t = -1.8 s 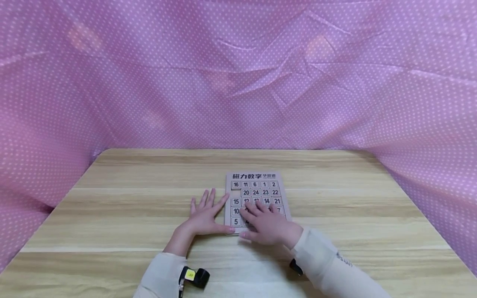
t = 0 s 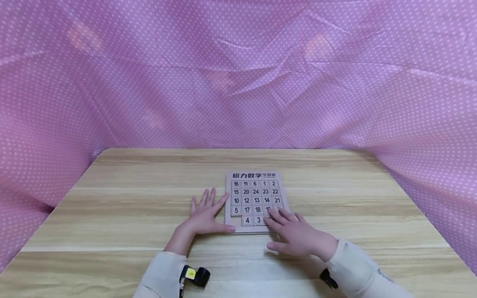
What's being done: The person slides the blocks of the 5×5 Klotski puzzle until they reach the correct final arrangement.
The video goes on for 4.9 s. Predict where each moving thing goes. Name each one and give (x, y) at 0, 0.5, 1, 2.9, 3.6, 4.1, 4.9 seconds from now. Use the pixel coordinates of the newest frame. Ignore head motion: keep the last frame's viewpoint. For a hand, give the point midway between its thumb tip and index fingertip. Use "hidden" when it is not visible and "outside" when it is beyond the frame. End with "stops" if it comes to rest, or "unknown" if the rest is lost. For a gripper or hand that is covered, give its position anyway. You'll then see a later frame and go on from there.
number 4 tile: (247, 220) (245, 220) (236, 220) stops
number 3 tile: (259, 220) (256, 220) (247, 220) stops
number 7 tile: (279, 209) (279, 209) (279, 209) (281, 220) hidden hidden hidden
right hand: (261, 230) (268, 235) (260, 235) (265, 211) (229, 205) (236, 204) (235, 217)

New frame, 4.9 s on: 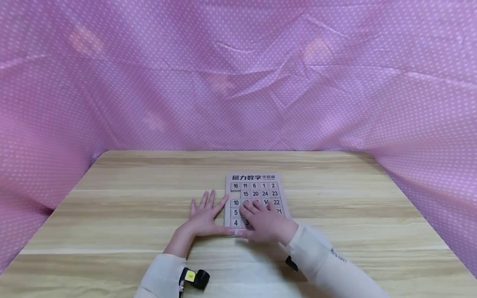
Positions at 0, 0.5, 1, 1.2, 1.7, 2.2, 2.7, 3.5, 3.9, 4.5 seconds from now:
number 10 tile: (236, 203) (236, 203) (235, 194) stops
number 5 tile: (236, 213) (236, 213) (235, 204) stops
number 4 tile: (236, 223) (235, 221) (234, 216) (234, 214) stops
number 3 tile: (247, 223) (247, 223) (247, 223) (247, 223) (247, 223) (238, 214) (222, 206) (230, 218) stops
number 9 tile: hidden hidden hidden hidden hidden (249, 216) (234, 208) (241, 219) stops
number 8 tile: hidden hidden hidden hidden hidden (260, 217) (245, 210) (252, 219) stops
number 7 tile: hidden (280, 221) (280, 221) (280, 221) (275, 220) (271, 218) (255, 211) (263, 220) stops
right hand: (234, 219) (231, 236) unknown

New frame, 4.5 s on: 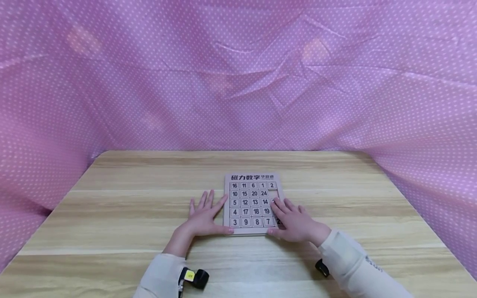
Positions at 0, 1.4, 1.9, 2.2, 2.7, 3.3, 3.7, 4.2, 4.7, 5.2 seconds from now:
number 15 tile: (244, 194) hidden hidden (255, 194) stops
number 10 tile: (235, 194) (237, 194) (241, 194) stops
number 3 tile: (235, 223) (235, 223) (235, 223) (235, 223) (235, 223) (235, 219) (235, 216) stops
number 21 tile: hidden hidden hidden hidden (280, 222) (280, 222) (280, 222) (279, 222) (279, 222) (269, 223)
number 24 tile: (264, 194) (265, 193) (270, 194) (274, 194) stops

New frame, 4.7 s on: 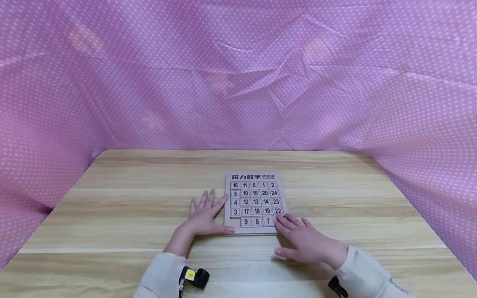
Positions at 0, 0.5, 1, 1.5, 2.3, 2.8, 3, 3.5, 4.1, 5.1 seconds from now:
number 9 tile: (246, 222) (237, 222) stops
number 8 tile: (257, 222) (248, 222) stops
number 7 tile: (268, 221) (260, 221) stops
number 21 tile: (279, 221) (269, 221) stops
number 22 tile: (278, 211) (278, 211) (278, 211) (278, 211) (280, 221) hidden hidden hidden hidden hidden
right hand: (270, 235) (263, 236) (264, 217) (264, 205) (266, 214) (244, 208) (234, 207) unknown

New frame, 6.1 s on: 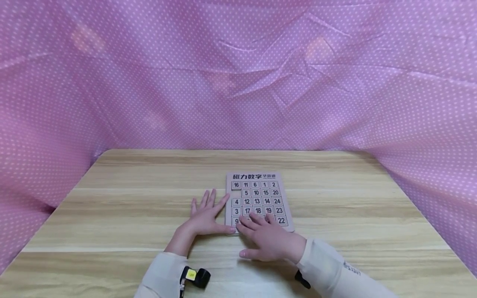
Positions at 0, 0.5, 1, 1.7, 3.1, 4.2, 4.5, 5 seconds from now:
number 3 tile: (236, 211) (236, 204) stops
number 9 tile: (236, 221) (236, 214) stops
number 22 tile: (281, 221) (281, 221) (281, 221) (279, 221) (269, 220) stops
number 23 tile: (279, 210) (279, 210) (279, 210) (279, 210) hidden (279, 221) stops
right hand: (234, 236) (233, 229) (234, 225) (270, 231) (261, 217) (266, 215) (266, 216) (235, 210)

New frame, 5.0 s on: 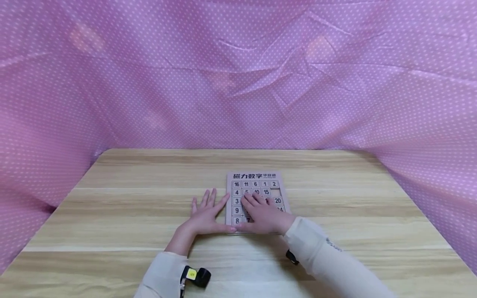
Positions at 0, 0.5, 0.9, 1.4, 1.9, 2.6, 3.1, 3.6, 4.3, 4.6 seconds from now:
number 9 tile: (237, 210) (237, 210) (237, 210) (237, 210) (236, 209) (236, 204) stops
number 8 tile: (237, 221) (237, 221) (237, 221) (237, 221) (235, 218) (236, 213) stops
number 7 tile: (248, 220) (248, 220) (248, 220) (248, 220) (248, 220) (248, 220) (248, 220) (248, 220) (238, 220) (236, 220)
number 21 tile: (261, 222) (261, 222) (261, 222) (261, 222) (261, 222) (261, 222) (261, 222) (261, 222) (250, 220) (248, 220)
number 22 tile: (270, 220) (270, 220) (270, 220) (270, 220) (270, 220) (270, 220) (270, 220) (270, 220) (262, 220) (259, 220)
number 23 tile: (281, 221) (281, 221) (281, 221) (281, 221) (281, 221) (281, 221) (280, 220) (280, 220) (273, 219) (270, 219)
right hand: (236, 210) (232, 207) (240, 206) (238, 216) (232, 235) unknown

